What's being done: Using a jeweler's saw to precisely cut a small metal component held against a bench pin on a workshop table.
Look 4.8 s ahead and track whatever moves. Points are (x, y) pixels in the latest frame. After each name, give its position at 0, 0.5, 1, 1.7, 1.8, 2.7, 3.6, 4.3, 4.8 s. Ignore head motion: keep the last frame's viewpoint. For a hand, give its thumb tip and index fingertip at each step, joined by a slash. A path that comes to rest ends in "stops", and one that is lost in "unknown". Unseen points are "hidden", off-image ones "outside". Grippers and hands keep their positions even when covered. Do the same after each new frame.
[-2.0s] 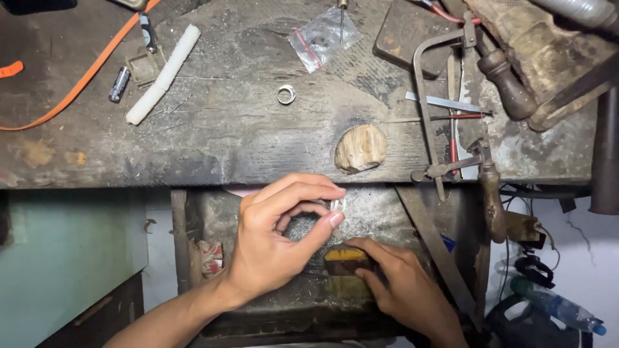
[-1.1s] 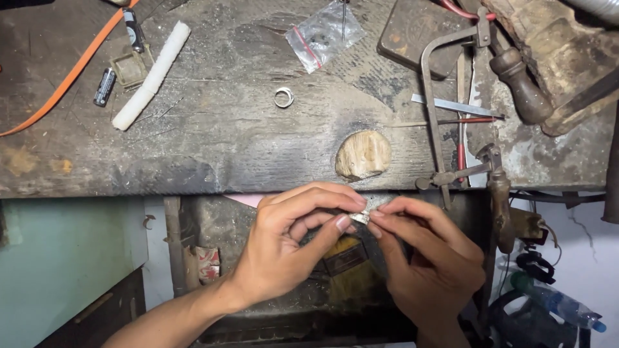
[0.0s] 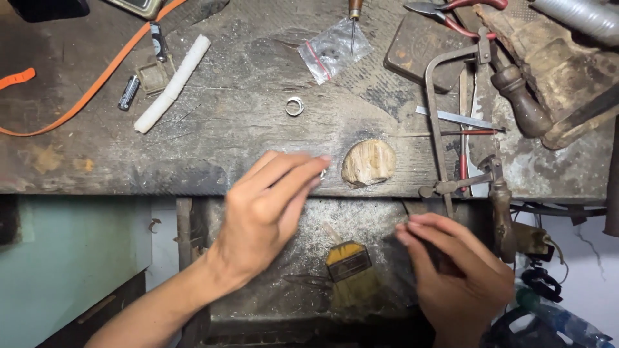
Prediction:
silver ring: (294, 106) (307, 112) (329, 130) (344, 161) (343, 162) (322, 159) (295, 124) stops
jeweler's saw: (438, 143) (438, 143) (438, 143) (436, 141) (436, 140) (481, 174) (588, 215) (397, 209) (491, 190)
white wax stick: (174, 85) (174, 85) (174, 85) (174, 85) (174, 85) (174, 85) (180, 81) (273, 187) (190, 86)
left hand: (318, 180)/(326, 164) (307, 117)/(306, 104) (325, 142)/(327, 120) (336, 172)/(342, 149) (334, 171)/(342, 149) (313, 164)/(324, 139) (188, 67)/(176, 67) (281, 180)/(289, 172) (341, 198)/(342, 172)
right hand: (399, 219)/(409, 221) (493, 228)/(507, 222) (510, 213)/(527, 209) (487, 209)/(516, 196) (485, 207)/(518, 194) (495, 241)/(522, 228) (457, 270)/(508, 240) (375, 273)/(392, 254) (421, 261)/(445, 235)

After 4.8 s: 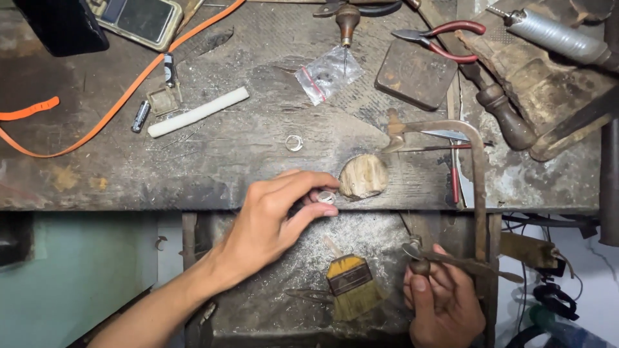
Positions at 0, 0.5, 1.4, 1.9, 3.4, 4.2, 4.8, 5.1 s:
silver ring: (326, 197) (347, 191) (354, 175) (353, 172) (367, 171) stops
jeweler's saw: (480, 203) (493, 201) (495, 189) (495, 186) (399, 184) (362, 188) (374, 185) (374, 184)
left hand: (336, 211)/(337, 187) (348, 197)/(349, 184) (357, 191)/(361, 169) (356, 187)/(359, 165) (373, 181)/(370, 161) (365, 181)/(367, 178) (366, 182)/(361, 194) (365, 184)/(360, 196)
right hand: (418, 274)/(440, 249) (424, 274)/(448, 247) (430, 268)/(449, 242) (428, 266)/(448, 243) (396, 264)/(405, 251) (394, 245)/(384, 230) (393, 253)/(386, 244) (389, 250)/(388, 241)

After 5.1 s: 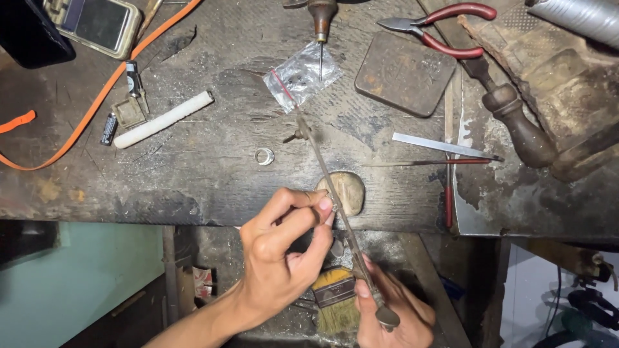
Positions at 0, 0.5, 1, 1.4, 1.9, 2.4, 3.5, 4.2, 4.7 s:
jeweler's saw: (340, 211) (343, 207) (342, 208) (348, 212) (357, 230) (358, 232) (390, 206) (398, 224) (403, 233)
right hand: (362, 278)/(364, 267) (365, 275)/(369, 263) (363, 275)/(366, 264) (368, 279)/(366, 264) (375, 293)/(377, 279) (378, 297)/(381, 283) (373, 277)/(373, 268) (382, 294)/(383, 284) (390, 301)/(387, 293)

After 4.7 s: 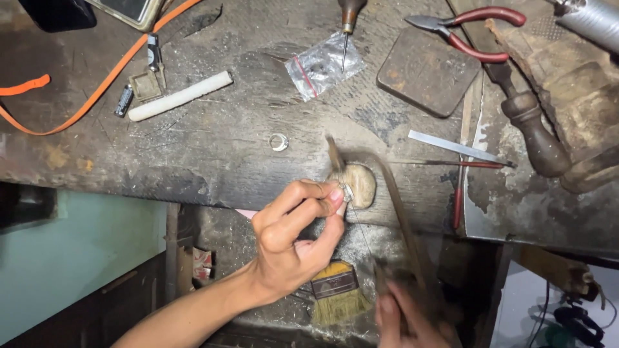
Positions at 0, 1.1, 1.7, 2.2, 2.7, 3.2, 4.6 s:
jeweler's saw: (405, 230) (405, 202) (414, 195) (423, 206) (418, 187) (423, 207) (423, 198)
right hand: (388, 296)/(385, 288) (384, 280)/(385, 268) (390, 279)/(391, 264) (391, 299)/(390, 279) (390, 280)/(391, 258) (393, 309)/(392, 283) (401, 288)/(398, 268)

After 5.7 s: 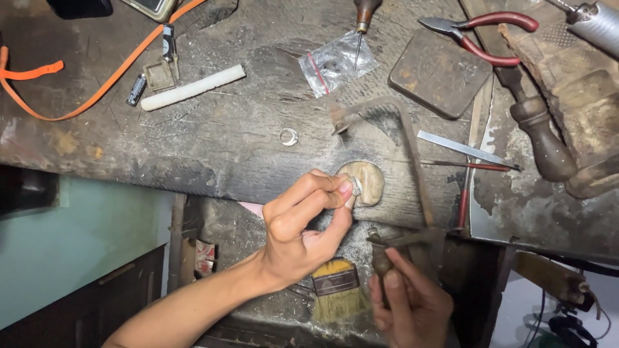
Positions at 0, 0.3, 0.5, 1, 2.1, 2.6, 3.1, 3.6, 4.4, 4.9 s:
jeweler's saw: (420, 180) (424, 184) (424, 207) (421, 177) (420, 210) (423, 180) (428, 209) (422, 183) (425, 214) (424, 192)
right hand: (387, 277)/(392, 250) (390, 280)/(391, 255) (396, 303)/(394, 280) (400, 273)/(399, 255) (383, 302)/(383, 286) (398, 283)/(394, 262) (401, 305)/(397, 281) (390, 290)/(389, 269) (394, 314)/(390, 291) (400, 298)/(397, 274)

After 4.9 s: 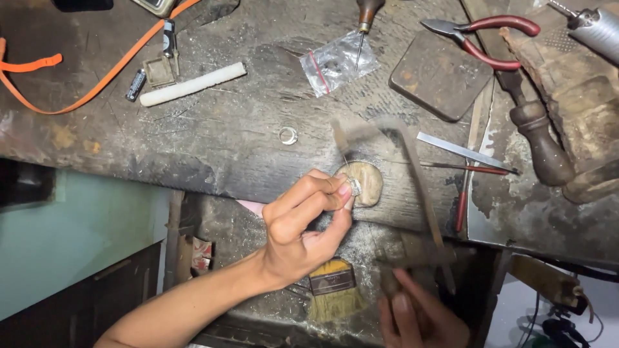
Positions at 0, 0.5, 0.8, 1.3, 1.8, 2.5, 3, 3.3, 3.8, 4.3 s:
jeweler's saw: (424, 193) (423, 198) (419, 199) (420, 187) (422, 211) (415, 204) (415, 182) (419, 190) (418, 213) (411, 202)
right hand: (397, 299)/(394, 275) (399, 296)/(394, 273) (392, 300)/(391, 274) (389, 287)/(389, 263) (388, 304)/(387, 279) (379, 304)/(378, 276) (382, 289)/(381, 261) (384, 290)/(385, 264) (380, 305)/(379, 280) (373, 300)/(374, 271)

